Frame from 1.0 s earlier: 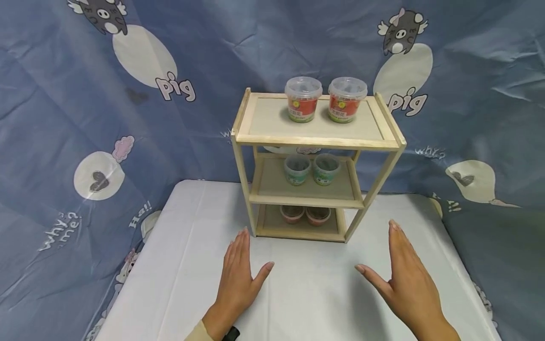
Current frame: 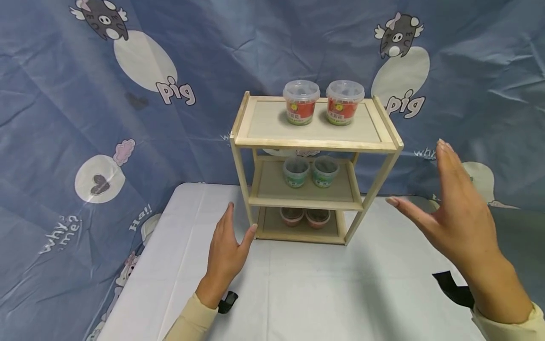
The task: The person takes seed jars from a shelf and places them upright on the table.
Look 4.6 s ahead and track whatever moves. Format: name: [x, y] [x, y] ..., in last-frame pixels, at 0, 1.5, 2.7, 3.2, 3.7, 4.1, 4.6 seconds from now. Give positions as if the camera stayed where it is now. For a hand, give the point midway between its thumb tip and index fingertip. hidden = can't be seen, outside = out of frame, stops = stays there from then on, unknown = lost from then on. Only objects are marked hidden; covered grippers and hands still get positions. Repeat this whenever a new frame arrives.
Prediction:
clear seed jar with red label: [343, 102] [343, 102] [343, 102] [342, 100] [342, 101] [342, 100] [350, 93]
left hand: [237, 214] [246, 200] [244, 196] stops
right hand: [408, 174] [389, 87] [343, 86] [339, 90] [338, 92] [336, 93] [342, 88]

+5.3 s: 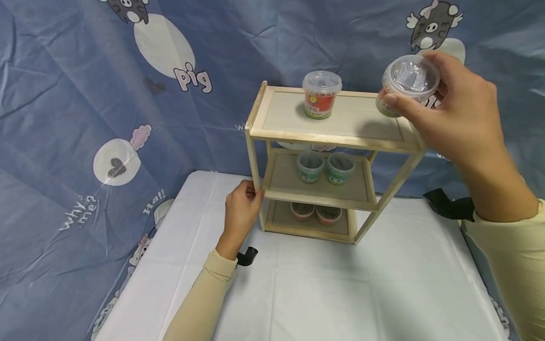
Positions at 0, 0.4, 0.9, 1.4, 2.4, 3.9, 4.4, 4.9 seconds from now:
clear seed jar with red label: [405, 85] [453, 108] [468, 146] [453, 201] [418, 280] [405, 295] stops
right hand: [395, 81] [441, 99] [461, 141] [449, 196] [417, 273] [403, 293] [414, 289] [429, 263]

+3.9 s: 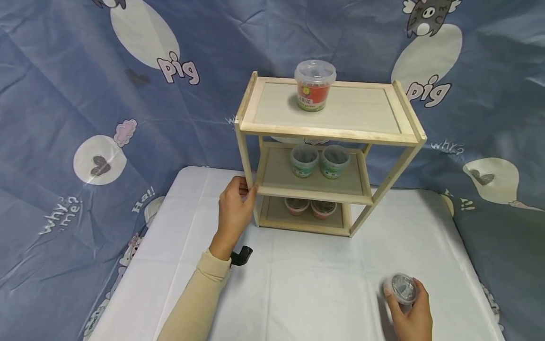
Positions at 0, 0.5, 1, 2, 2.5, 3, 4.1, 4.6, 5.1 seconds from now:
right hand: [398, 286] [409, 281] [424, 256] [465, 179] [442, 117] [385, 81] [306, 79] [306, 76] [311, 71]

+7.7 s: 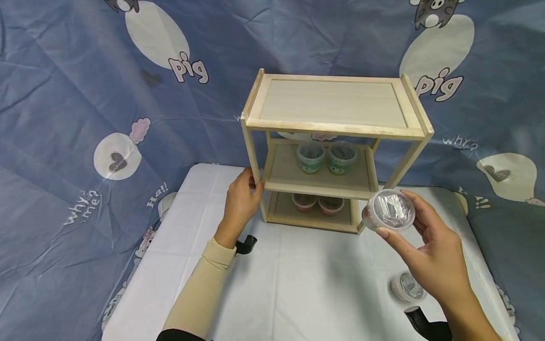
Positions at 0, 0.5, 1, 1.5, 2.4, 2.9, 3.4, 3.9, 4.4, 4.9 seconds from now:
clear seed jar with red label: [388, 211] [383, 246] [378, 267] [377, 278] [372, 278] stops
right hand: [383, 211] [380, 243] [375, 265] [373, 277] [369, 277] [373, 279] [373, 279] [372, 271] [367, 255] [362, 224]

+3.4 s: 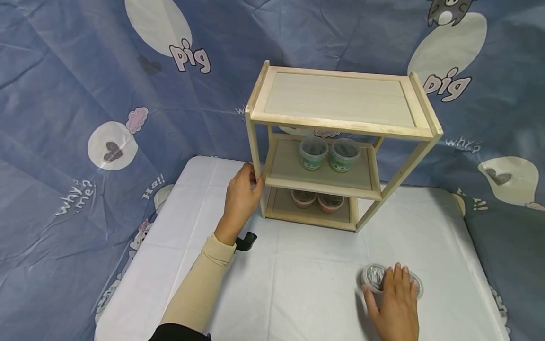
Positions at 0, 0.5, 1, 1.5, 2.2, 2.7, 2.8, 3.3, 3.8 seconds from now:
right hand: [372, 278] [371, 271] [368, 255] [366, 224] [363, 196] [350, 177] [348, 173] [343, 162] [341, 151]

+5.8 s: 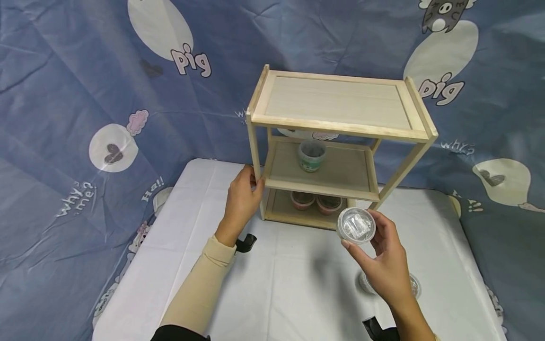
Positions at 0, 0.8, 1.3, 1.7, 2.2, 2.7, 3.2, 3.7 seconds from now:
clear seed jar with green label: [355, 226] [358, 260] [343, 275] [342, 280] [342, 280] [345, 280] stops
right hand: [351, 228] [350, 260] [336, 273] [334, 277] [337, 278] [341, 279] [343, 281] [346, 282]

